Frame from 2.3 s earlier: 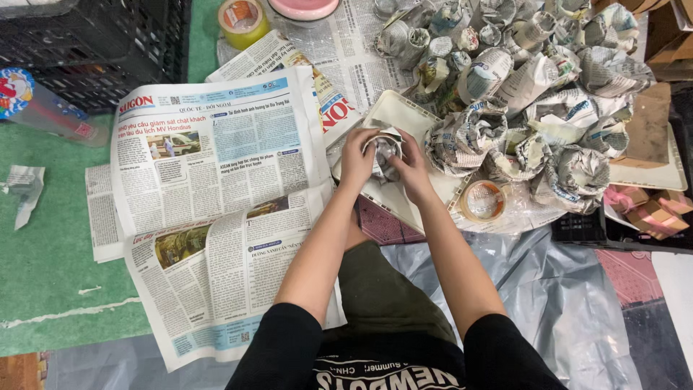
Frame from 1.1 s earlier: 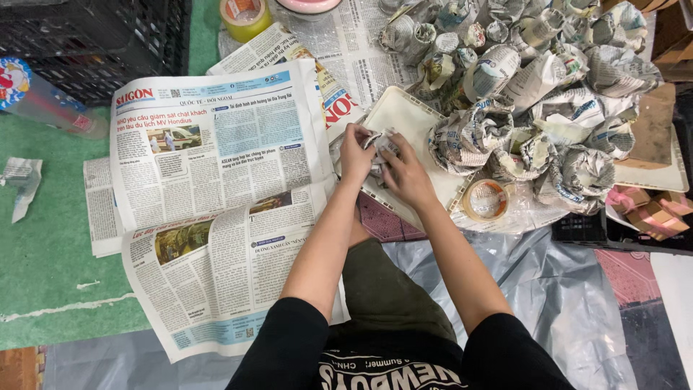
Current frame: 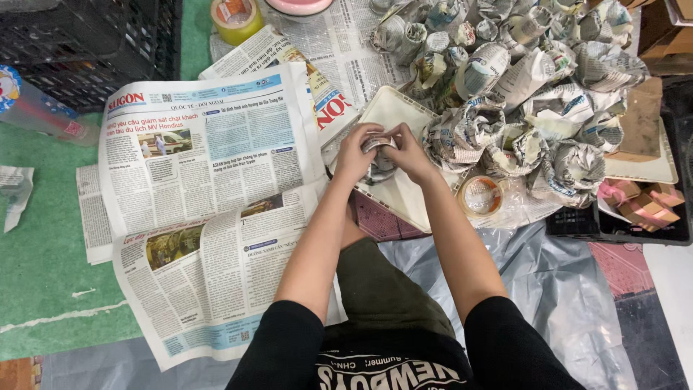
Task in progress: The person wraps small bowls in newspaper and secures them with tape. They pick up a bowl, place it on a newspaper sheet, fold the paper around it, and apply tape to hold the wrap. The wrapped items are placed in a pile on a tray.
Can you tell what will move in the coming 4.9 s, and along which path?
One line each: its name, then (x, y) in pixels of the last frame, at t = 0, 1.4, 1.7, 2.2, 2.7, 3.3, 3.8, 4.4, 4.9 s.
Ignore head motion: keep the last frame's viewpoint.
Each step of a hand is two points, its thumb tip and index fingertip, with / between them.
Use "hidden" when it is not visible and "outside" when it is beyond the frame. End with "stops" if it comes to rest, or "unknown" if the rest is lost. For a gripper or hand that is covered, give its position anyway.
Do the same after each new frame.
small newspaper-wrapped bowl: (378, 157) (394, 151) (388, 148) (393, 149) (389, 148) (392, 171) stops
roll of beige masking tape: (480, 196) (480, 196) (480, 196) (480, 196) (478, 197) (439, 173) (423, 188) (432, 203) (432, 206)
left hand: (376, 149)/(381, 128) (383, 139)/(391, 127) (380, 143)/(376, 123) (378, 144)/(384, 123) (374, 140)/(366, 126) (377, 138)/(386, 130) (390, 190)/(396, 172) (423, 233)/(421, 198) (424, 222)/(429, 210)
right hand: (385, 149)/(387, 135) (389, 149)/(397, 137) (397, 148)/(395, 131) (393, 152)/(411, 130) (465, 213)/(468, 206) (457, 198)/(466, 174) (470, 199)/(468, 180) (423, 233)/(465, 186) (423, 234)/(455, 188)

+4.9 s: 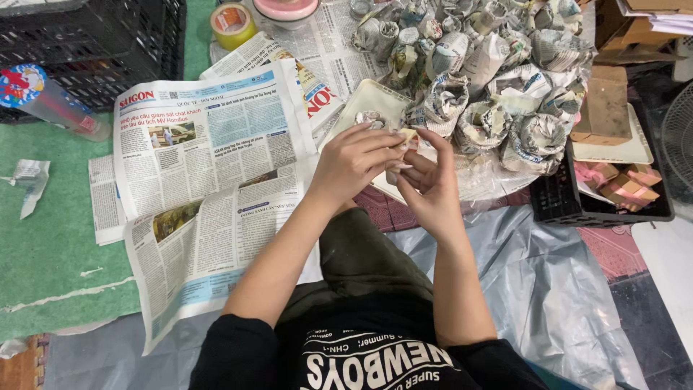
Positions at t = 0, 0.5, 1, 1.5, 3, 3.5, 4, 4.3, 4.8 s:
roll of beige masking tape: (403, 152) (400, 143) (398, 142) (397, 132) (389, 147) (388, 132) (407, 141) (414, 142) (414, 141)
left hand: (396, 164)/(399, 152) (398, 156)/(392, 142) (387, 154)/(384, 147) (386, 111)/(383, 122) (397, 113)/(398, 89) (391, 108)/(388, 82) (367, 93)/(360, 66) (382, 133)/(385, 120) (388, 138)/(385, 131)
right hand: (396, 176)/(420, 131) (394, 168)/(418, 126) (390, 165)/(402, 122) (405, 156)/(417, 117) (397, 130)/(392, 127) (392, 135)/(388, 117) (395, 137)/(391, 131) (396, 139)/(394, 138) (393, 143)/(393, 141)

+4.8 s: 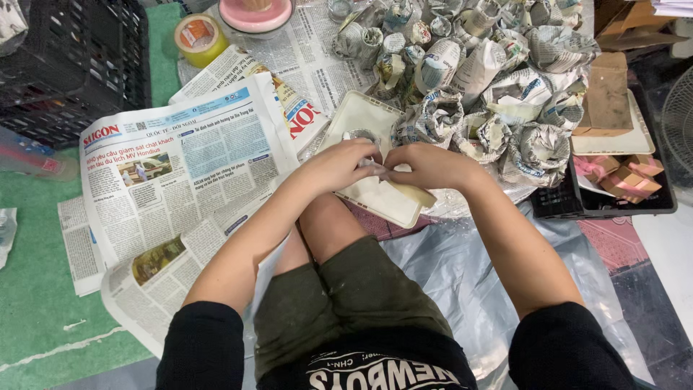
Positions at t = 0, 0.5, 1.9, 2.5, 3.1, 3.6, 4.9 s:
roll of beige masking tape: (412, 191) (410, 195) (388, 187) stops
strip of masking tape: hidden hidden (377, 165) (379, 170) (396, 154) (375, 169) (361, 150)
left hand: (381, 175)/(378, 165) (384, 165)/(378, 160) (379, 174)/(375, 157) (382, 182)/(380, 162) (364, 163)/(335, 132) (341, 160)/(341, 153) (354, 151)/(349, 154)
right hand: (387, 179)/(387, 174) (391, 176)/(394, 170) (384, 169)/(390, 140) (388, 170)/(386, 165) (407, 149)/(407, 149) (374, 173)/(378, 168) (368, 150)/(369, 148)

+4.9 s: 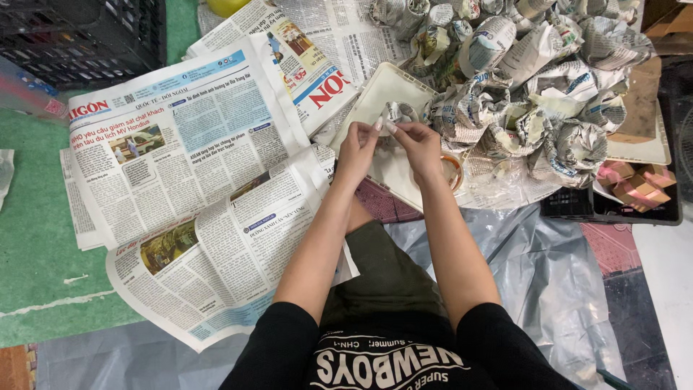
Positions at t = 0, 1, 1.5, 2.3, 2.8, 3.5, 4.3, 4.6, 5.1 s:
small newspaper-wrapped bowl: (398, 121) (398, 121) (398, 121) (398, 121) (398, 121) (398, 121) (389, 139) (384, 137) (383, 125)
left hand: (378, 128)/(370, 131) (384, 136)/(382, 131) (379, 131)/(376, 128) (382, 130)/(378, 137) (376, 133)/(368, 130) (378, 129)/(374, 128) (369, 139)/(376, 117) (374, 133)/(353, 109) (372, 128)/(365, 109)
right hand: (393, 129)/(393, 127) (397, 127)/(400, 124) (401, 127)/(405, 126) (398, 128)/(400, 128) (392, 129)/(395, 128) (387, 140)/(384, 132) (399, 127)/(391, 113) (400, 125)/(390, 118) (388, 130)/(405, 107)

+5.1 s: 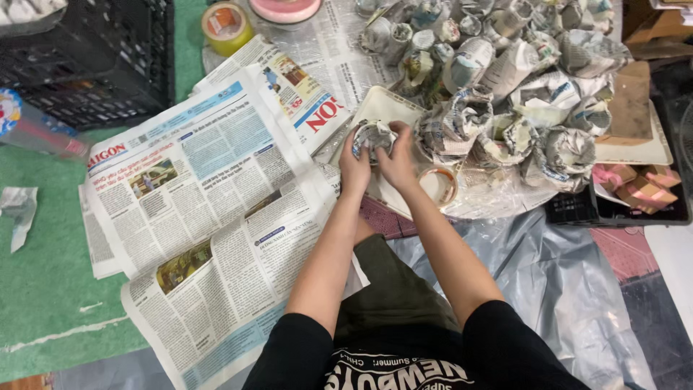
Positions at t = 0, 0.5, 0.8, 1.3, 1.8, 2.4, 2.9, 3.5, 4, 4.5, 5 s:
small newspaper-wrapped bowl: (374, 141) (380, 158) (428, 184) (510, 109) (493, 102) (496, 98) (494, 99) (499, 104) stops
roll of beige masking tape: (436, 186) (436, 186) (436, 186) (436, 186) (436, 186) (436, 186) (436, 186) (436, 186) (402, 175) (394, 172) (394, 172)
newspaper sheet with blue panels: (223, 222) (223, 222) (223, 222) (223, 222) (223, 222) (223, 222) (223, 222) (223, 222) (223, 222) (192, 190) (184, 180)
left hand: (364, 144)/(356, 127) (364, 140)/(373, 129) (405, 162)/(425, 144) (411, 124)/(403, 115) (423, 130)/(408, 114) unknown
right hand: (379, 145)/(393, 122) (376, 193)/(394, 132) (412, 209)/(457, 165) (490, 131)/(544, 86) (476, 124)/(517, 80) (497, 127)/(502, 112) (491, 127)/(496, 114) (456, 187)/(458, 173) (398, 195)/(402, 187) (314, 193)/(304, 145) (313, 127)/(322, 99)

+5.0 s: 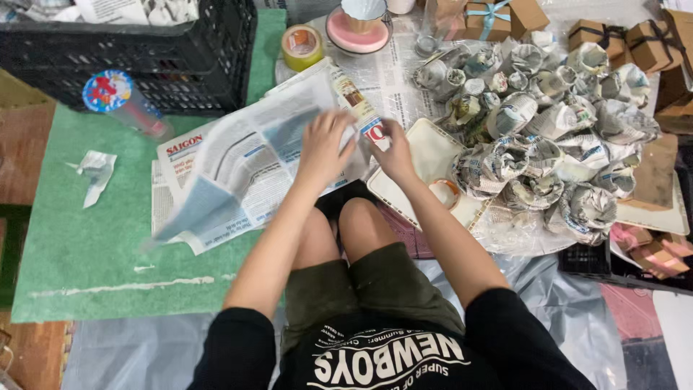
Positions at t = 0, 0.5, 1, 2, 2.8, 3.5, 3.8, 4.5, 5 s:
roll of beige masking tape: (444, 194) (447, 189) (400, 109) hidden (419, 126) stops
newspaper sheet with blue panels: (254, 168) (251, 168) (260, 152) (260, 152) (259, 166) (257, 163) (279, 149) (332, 147) (326, 152)
fluted bowl with blue rim: (363, 11) (363, 11) (363, 11) (388, 70) (439, 166) (426, 160) (429, 155) (470, 151) (417, 155)
left hand: (355, 140)/(352, 121) (378, 150)/(373, 131) (398, 119)/(390, 102) (363, 100)/(361, 90) (354, 178)/(343, 141) (348, 163)/(348, 162) (363, 142)/(362, 136) (396, 146)/(388, 133) (377, 132)/(369, 117)
right hand: (370, 143)/(383, 120) (423, 205)/(436, 191) (406, 121)/(409, 114) (403, 103)/(403, 87) (444, 182)/(445, 167) (431, 176)/(429, 165) (434, 170)/(435, 158) (475, 170)/(481, 152) (427, 169)/(423, 158)

